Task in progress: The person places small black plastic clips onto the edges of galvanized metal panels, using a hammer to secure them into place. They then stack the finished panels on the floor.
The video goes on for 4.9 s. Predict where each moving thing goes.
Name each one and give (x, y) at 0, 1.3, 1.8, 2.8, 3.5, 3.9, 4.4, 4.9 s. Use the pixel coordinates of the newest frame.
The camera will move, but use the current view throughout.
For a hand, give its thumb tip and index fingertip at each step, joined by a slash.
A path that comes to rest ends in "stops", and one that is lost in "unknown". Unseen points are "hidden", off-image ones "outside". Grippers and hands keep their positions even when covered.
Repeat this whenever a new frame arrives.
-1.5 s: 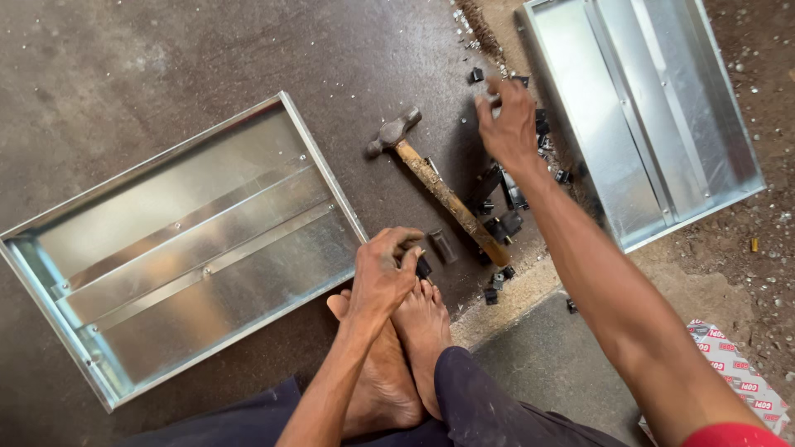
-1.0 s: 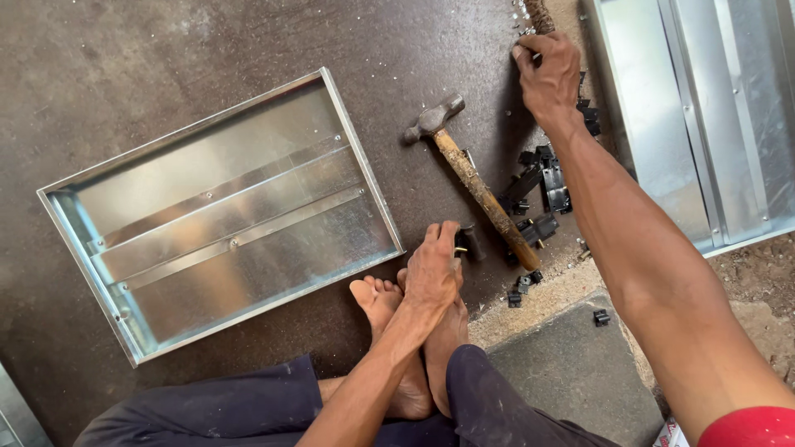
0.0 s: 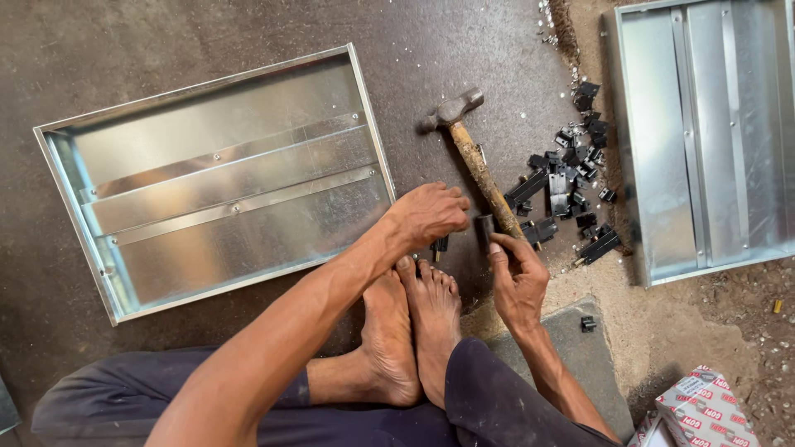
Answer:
wooden-handled hammer: (478, 171) (478, 171) (478, 171) (449, 170) (408, 191) (410, 188) (418, 155) (465, 185)
black latch with brass bolt: (439, 245) (351, 150) (350, 152) (348, 150) (347, 158) (348, 155) (353, 147) (343, 147)
short thick dark metal cylinder: (486, 232) (474, 215) stops
left hand: (444, 224)/(449, 227) (353, 168)/(346, 150) (356, 167)/(347, 152) (359, 163)/(349, 153) (355, 162)/(348, 157) (357, 164)/(352, 158) (358, 161)/(352, 156) (351, 162)/(341, 144)
right hand: (496, 247)/(495, 237) (403, 160)/(390, 147) (376, 174)/(392, 174) (464, 231)/(468, 241) (431, 231)/(440, 247) (435, 232)/(438, 242) (433, 215)/(442, 238) (471, 237)/(472, 259)

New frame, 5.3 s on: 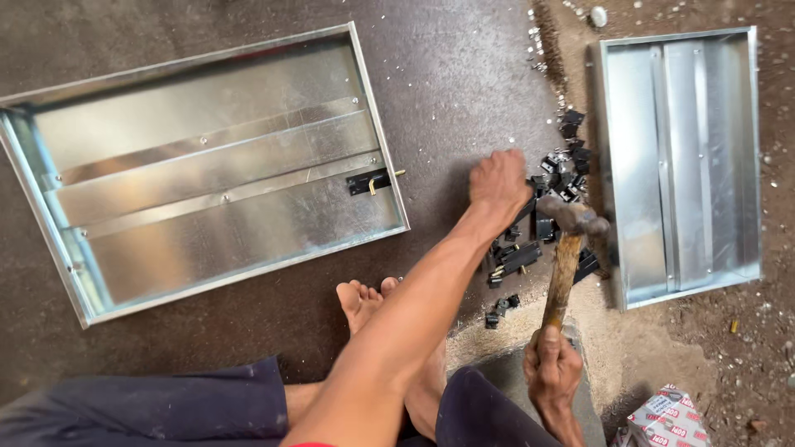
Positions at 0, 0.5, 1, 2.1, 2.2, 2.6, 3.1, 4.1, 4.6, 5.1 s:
wooden-handled hammer: (563, 273) (522, 259) (508, 245) (520, 207) (516, 233) (593, 300) (511, 229) (499, 231) (502, 206) (496, 212)
thin steel punch rod: (454, 176) (393, 142) (417, 164) (414, 141) (441, 163) (474, 182) (513, 204) stops
short thick dark metal cylinder: (505, 258) (505, 258) (505, 258) (505, 258) (505, 258) (457, 203) (388, 124) (413, 158) (413, 159) (400, 151)
left hand: (512, 174)/(510, 169) (404, 147)/(408, 140) (412, 171)/(417, 147) (410, 161)/(416, 151) (453, 174)/(438, 170) (515, 258)/(525, 252) (399, 136)/(395, 114) (406, 165)/(413, 144) (411, 160)/(408, 140) (404, 173)/(408, 163)
right hand: (553, 330)/(534, 354) (536, 318)/(527, 344) (533, 311)/(527, 338) (543, 282)/(539, 313) (543, 290)/(539, 321) (595, 356)/(575, 380) (535, 295)/(530, 321) (527, 293)/(517, 305) (515, 276)/(506, 299) (508, 268)/(510, 281)

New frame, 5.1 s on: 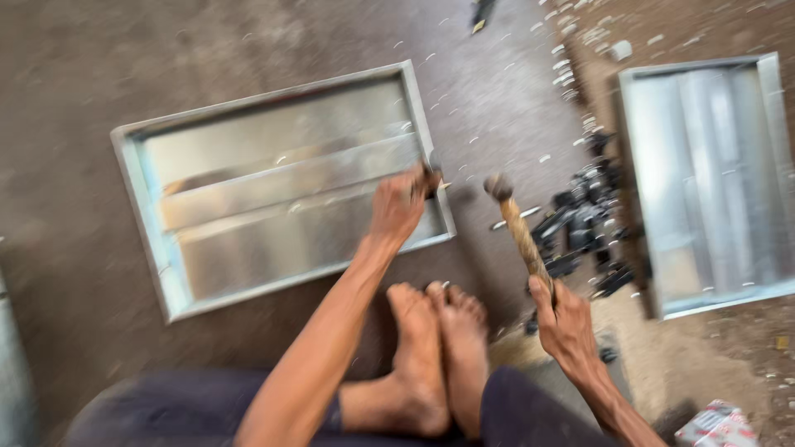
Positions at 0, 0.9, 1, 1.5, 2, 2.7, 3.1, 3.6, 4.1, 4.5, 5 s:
galvanized metal tray panel: (286, 190) (286, 190) (286, 190) (286, 190) (304, 220) (302, 207) (295, 212) (294, 207) (302, 210) (303, 206) (301, 198)
wooden-handled hammer: (522, 236) (577, 254) (577, 254) (577, 254) (577, 254) (588, 244) (512, 228) (521, 231) (503, 239) (518, 221) (526, 220)
short thick dark metal cylinder: (430, 175) (582, 324) stops
left hand: (433, 192)/(437, 183) (451, 208)/(436, 186) (449, 234)/(431, 209) (441, 220)/(429, 201) (402, 247)/(373, 250) (413, 255)/(397, 247) (412, 257)/(400, 250) (414, 259)/(403, 250) (414, 257)/(403, 248) (416, 257)/(406, 246) (409, 185)/(403, 194)
right hand: (531, 286)/(534, 301) (602, 71)/(606, 73) (602, 84)/(606, 83) (593, 87)/(598, 85) (443, 237)/(440, 220) (602, 299)/(623, 296) (524, 294)/(524, 304) (521, 288)/(525, 312) (512, 285)/(520, 313) (520, 285)/(523, 308) (529, 290)/(532, 312)

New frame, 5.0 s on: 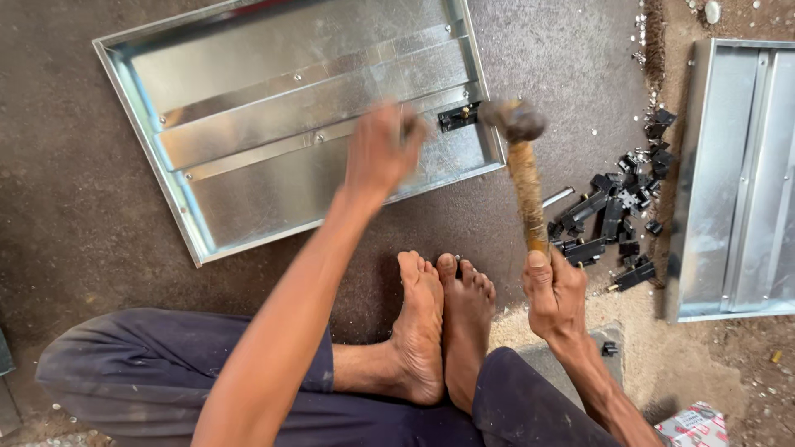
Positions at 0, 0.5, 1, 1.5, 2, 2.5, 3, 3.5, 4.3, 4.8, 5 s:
wooden-handled hammer: (527, 186) (533, 192) (501, 188) (493, 202) (515, 199) (683, 202) (586, 207) (593, 217) (577, 219) (553, 217) (619, 195)
thin steel punch rod: (555, 199) (555, 199) (555, 199) (555, 199) (555, 199) (528, 171) (496, 139) (468, 118) (416, 79) (476, 106) (477, 109)
left hand: (430, 125)/(420, 134) (444, 110)/(427, 101) (441, 110)/(429, 92) (442, 112)/(428, 103) (444, 126)/(431, 110) (529, 221)/(541, 206) (465, 157)/(494, 142) (484, 167)/(480, 98) (435, 102)/(434, 91) (472, 119)/(476, 106) (472, 119)/(485, 100)
right hand: (537, 260)/(530, 281) (534, 254)/(523, 267) (524, 243)/(525, 277) (513, 256)/(515, 284) (534, 258)/(522, 288) (638, 286)/(604, 305) (589, 282)/(566, 306) (590, 290)/(562, 309) (578, 288)/(554, 310) (568, 283)/(549, 308) (626, 286)/(589, 293)

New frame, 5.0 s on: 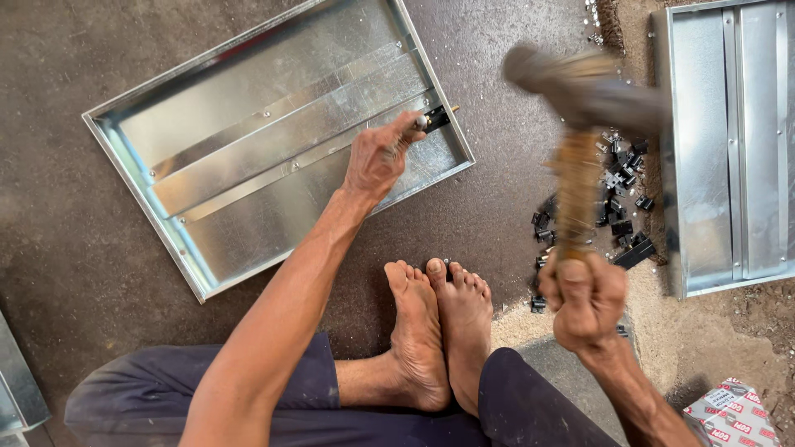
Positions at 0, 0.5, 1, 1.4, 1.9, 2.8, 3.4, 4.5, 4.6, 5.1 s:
galvanized metal tray panel: (280, 145) (280, 145) (280, 145) (280, 145) (280, 145) (305, 58) (226, 157) (269, 191) stops
wooden-handled hammer: (576, 180) (492, 184) (478, 199) (472, 200) (536, 198) (557, 206) stops
black latch with brass bolt: hidden hidden hidden hidden hidden hidden hidden (575, 185) (581, 179) (403, 101)
thin steel punch rod: (421, 123) (372, 82) (392, 74) (386, 63) (426, 159) (500, 237) stops
left hand: (420, 132)/(426, 113) (401, 110)/(380, 98) (406, 121)/(381, 93) (413, 128)/(373, 71) (411, 110)/(377, 92) (334, 94)/(279, 94) (361, 247)/(339, 230) (502, 204)/(492, 194) (518, 209)/(509, 198) (386, 113)/(394, 91)
right hand: (578, 272)/(553, 283) (512, 251)/(514, 280) (502, 250)/(510, 284) (499, 251)/(509, 281) (546, 254)/(563, 250) (427, 237)/(443, 193) (431, 199)/(424, 170) (570, 189)/(584, 168) (580, 189)/(587, 173) (590, 34)/(593, 20)

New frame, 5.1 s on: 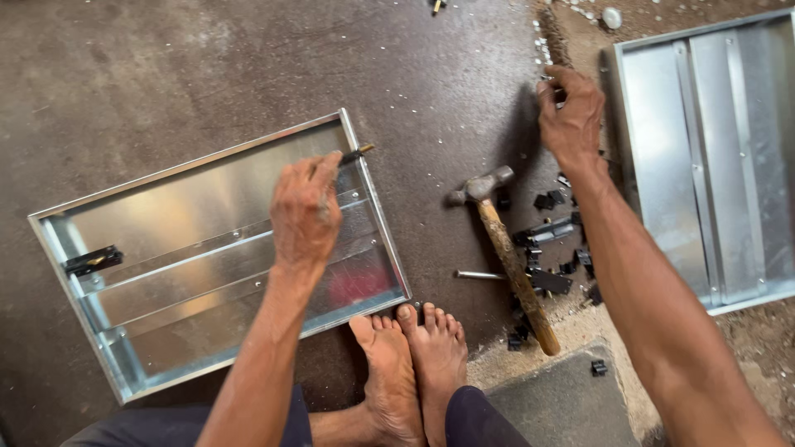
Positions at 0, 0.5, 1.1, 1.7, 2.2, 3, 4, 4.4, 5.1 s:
wooden-handled hammer: (509, 257) (509, 257) (509, 257) (509, 257) (494, 240) (414, 190) (424, 173) (466, 139) (493, 236)
black latch with brass bolt: (349, 156) (308, 154) (319, 144) (319, 145) (318, 152) (315, 169) (316, 173) (288, 176) (288, 176)
thin steel punch rod: (481, 274) (481, 274) (481, 274) (481, 274) (481, 274) (481, 274) (481, 274) (481, 274) (372, 116)
left hand: (332, 169)/(340, 147) (324, 176)/(319, 146) (347, 171)/(335, 149) (341, 168)/(332, 152) (340, 169)/(332, 154) (345, 164)/(338, 163) (345, 166)/(336, 166) (414, 260)/(423, 255) (355, 133)/(363, 126)
right hand: (543, 80)/(546, 66) (570, 71)/(572, 75) (393, 135)/(389, 128) (367, 168)/(384, 168) (461, 255)/(489, 224) (429, 250)/(441, 273) (434, 240)/(443, 270) (466, 216)/(468, 248) (497, 299)/(499, 330)

